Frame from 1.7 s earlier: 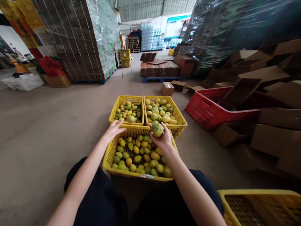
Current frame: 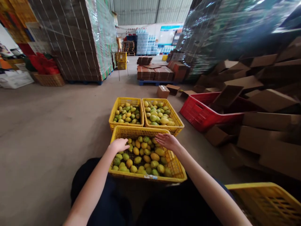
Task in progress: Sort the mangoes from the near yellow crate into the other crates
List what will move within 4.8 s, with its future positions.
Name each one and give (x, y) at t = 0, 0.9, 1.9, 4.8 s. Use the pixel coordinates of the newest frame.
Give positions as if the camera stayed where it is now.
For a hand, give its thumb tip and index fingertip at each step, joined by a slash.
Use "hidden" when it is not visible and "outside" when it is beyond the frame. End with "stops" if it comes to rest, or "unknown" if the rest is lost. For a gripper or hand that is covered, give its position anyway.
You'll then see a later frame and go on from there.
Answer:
right hand: (162, 136)/(158, 134) (168, 133)/(166, 130) (172, 128)/(171, 126) (196, 131)/(192, 129)

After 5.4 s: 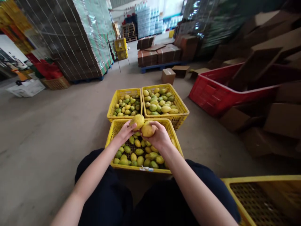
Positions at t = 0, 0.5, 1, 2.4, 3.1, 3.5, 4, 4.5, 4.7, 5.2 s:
long golden-yellow mango: (148, 129) (144, 130) (145, 122) (140, 117) stops
yellow mango: (137, 122) (128, 127) (127, 121) (124, 116) (128, 117) (128, 117) (128, 116) (125, 116) (124, 117) (128, 118)
left hand: (137, 123)/(138, 120) (129, 125)/(132, 121) (122, 112)/(133, 110) (120, 110)/(123, 104) (124, 115)/(127, 111) (124, 114)/(129, 110) (122, 112)/(127, 110) (119, 109)/(122, 106) (120, 109)/(122, 109) (122, 111)/(130, 110)
right hand: (150, 122)/(148, 122) (137, 130)/(141, 120) (147, 114)/(143, 112) (143, 110)/(141, 106) (143, 113)/(140, 111) (144, 113)/(140, 110) (143, 112)/(140, 109) (146, 107)/(140, 107) stops

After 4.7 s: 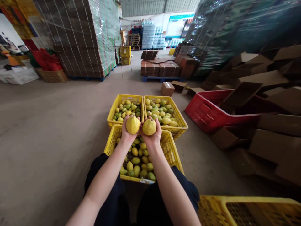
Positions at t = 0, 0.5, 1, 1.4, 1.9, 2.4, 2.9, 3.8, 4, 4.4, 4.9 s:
long golden-yellow mango: (149, 127) (150, 127) (150, 130) (151, 132) (151, 134) (150, 130) (142, 124) (148, 122) (149, 123) (149, 126) (149, 126)
yellow mango: (133, 125) (137, 127) (137, 129) (136, 131) (136, 133) (135, 128) (135, 127) stops
left hand: (128, 115)/(131, 116) (131, 118)/(140, 119) (126, 118)/(142, 126) (124, 118)/(143, 128) (125, 119)/(143, 129) (127, 115)/(138, 123) unknown
right hand: (155, 117)/(150, 117) (155, 119)/(152, 118) (155, 119)/(152, 122) (153, 124)/(151, 117) (153, 124)/(150, 117) (152, 120)/(147, 117) (148, 120)/(142, 117) (149, 122)/(148, 117) (150, 125)/(150, 118) (143, 133)/(150, 119) (143, 132)/(148, 119)

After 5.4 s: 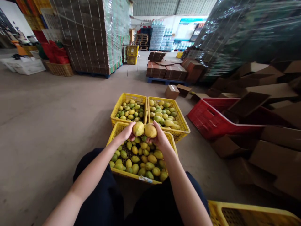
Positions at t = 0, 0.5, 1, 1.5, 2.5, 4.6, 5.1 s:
long golden-yellow mango: (150, 131) (151, 131) (152, 129) (160, 128) (154, 140) (174, 104) (174, 104)
yellow mango: (138, 129) (139, 129) (140, 127) (141, 122) hidden hidden hidden
left hand: (135, 120)/(137, 134) (138, 120)/(141, 132) (136, 119)/(143, 132) (138, 113)/(147, 116) unknown
right hand: (152, 121)/(147, 127) (152, 121)/(143, 126) (155, 122)/(146, 127) (165, 118)/(158, 121) (159, 131)/(157, 134) (182, 132)/(182, 129) (175, 132)/(176, 128)

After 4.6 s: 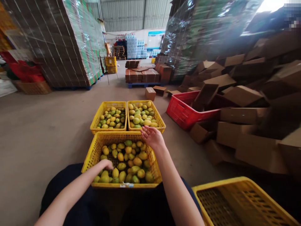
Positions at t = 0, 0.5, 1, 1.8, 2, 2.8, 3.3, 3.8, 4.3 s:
large green mango: hidden hidden hidden (135, 140) (139, 139) (146, 132) (138, 131) (130, 131) (124, 127)
ridged yellow mango: hidden hidden hidden hidden hidden hidden (113, 123) (118, 128) (111, 127)
right hand: (148, 129)/(147, 126) (142, 130)/(142, 126) (147, 129)/(146, 125) (137, 133)/(134, 134) (141, 131)/(140, 133) (149, 126)/(147, 127) (142, 125)/(137, 128) (135, 131)/(129, 129) (124, 126)/(124, 126)

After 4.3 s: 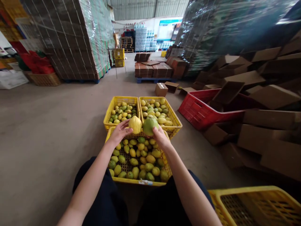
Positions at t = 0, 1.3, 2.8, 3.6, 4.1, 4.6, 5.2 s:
large green mango: (150, 126) (147, 129) (142, 130) (143, 129) (145, 129) (142, 129) (133, 131)
ridged yellow mango: (135, 125) (132, 126) (130, 128) (130, 129) (131, 129) (128, 129) (121, 132)
left hand: (132, 129)/(131, 120) (127, 129)/(129, 123) (132, 131)/(134, 121) (130, 131)/(134, 124) (133, 132)/(128, 115) (133, 132)/(132, 119) (119, 126)/(126, 128)
right hand: (152, 126)/(148, 125) (139, 142)/(139, 126) (136, 136)/(139, 124) (137, 134)/(140, 124) (138, 135)/(143, 117) (135, 136)/(140, 119) (136, 122)/(129, 134)

